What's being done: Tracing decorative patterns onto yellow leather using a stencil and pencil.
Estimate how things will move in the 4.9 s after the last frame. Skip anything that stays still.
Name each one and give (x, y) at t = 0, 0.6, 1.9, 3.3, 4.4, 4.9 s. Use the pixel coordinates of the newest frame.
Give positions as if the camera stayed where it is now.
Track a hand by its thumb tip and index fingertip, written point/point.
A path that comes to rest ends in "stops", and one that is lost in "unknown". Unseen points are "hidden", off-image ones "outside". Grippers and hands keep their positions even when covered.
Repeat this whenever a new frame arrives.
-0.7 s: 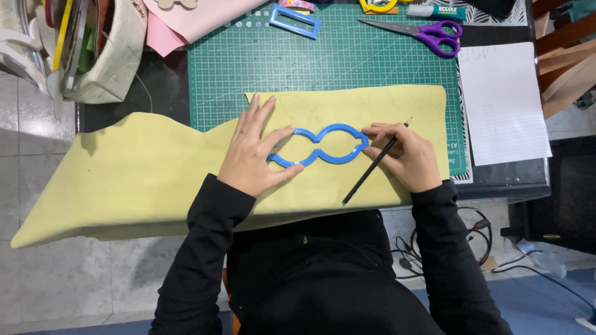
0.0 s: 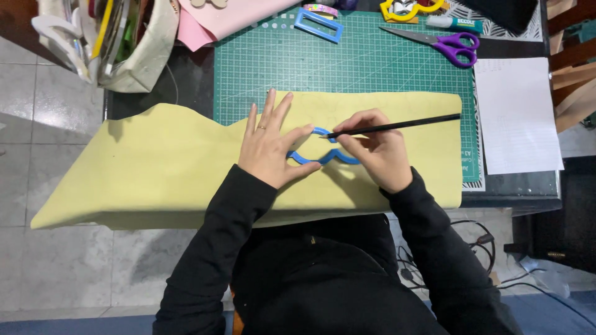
black pencil: (393, 126) (345, 138) (353, 123) (349, 126) (372, 168) (394, 138)
right hand: (338, 137)/(346, 126) (299, 143)/(312, 140) (317, 150)/(326, 142) (307, 139)/(319, 135) (336, 145)/(344, 152) (347, 138)/(361, 139)

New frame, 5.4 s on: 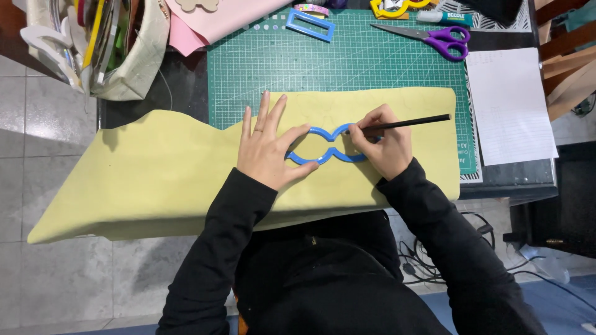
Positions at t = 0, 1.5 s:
black pencil: (399, 124) (396, 138)
right hand: (352, 126)/(365, 127) (350, 142)/(364, 141)

